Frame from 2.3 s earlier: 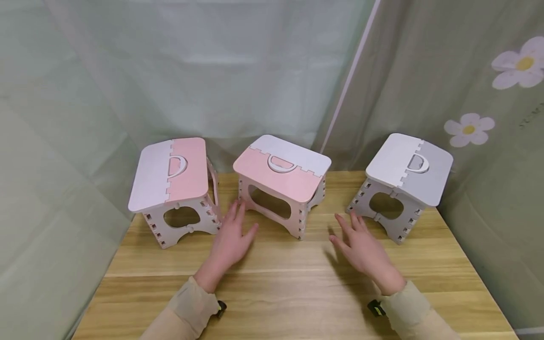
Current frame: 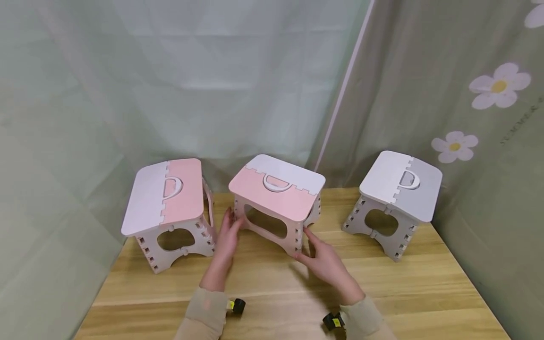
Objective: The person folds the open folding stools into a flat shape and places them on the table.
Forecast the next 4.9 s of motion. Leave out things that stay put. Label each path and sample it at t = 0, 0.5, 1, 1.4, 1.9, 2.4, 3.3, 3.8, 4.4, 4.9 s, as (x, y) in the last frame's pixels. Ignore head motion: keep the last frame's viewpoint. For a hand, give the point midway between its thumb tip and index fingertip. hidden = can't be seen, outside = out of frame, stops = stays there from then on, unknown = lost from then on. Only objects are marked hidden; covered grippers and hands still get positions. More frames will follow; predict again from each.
left hand: (225, 212) (227, 215) (228, 218) (230, 220) (234, 222) (234, 223) (237, 225) (237, 227) (239, 230) (243, 234)
right hand: (290, 239) (289, 240) (289, 241) (289, 243) (294, 239) (295, 240) (296, 240) (299, 239) (301, 237) (305, 235)

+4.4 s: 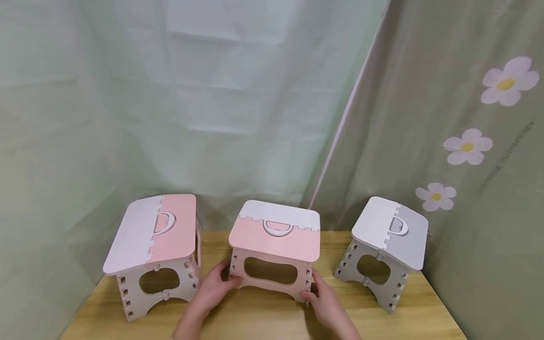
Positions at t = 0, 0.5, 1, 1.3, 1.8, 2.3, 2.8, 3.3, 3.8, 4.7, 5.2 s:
left hand: (227, 269) (232, 274) (234, 272) (233, 274) (232, 280) stops

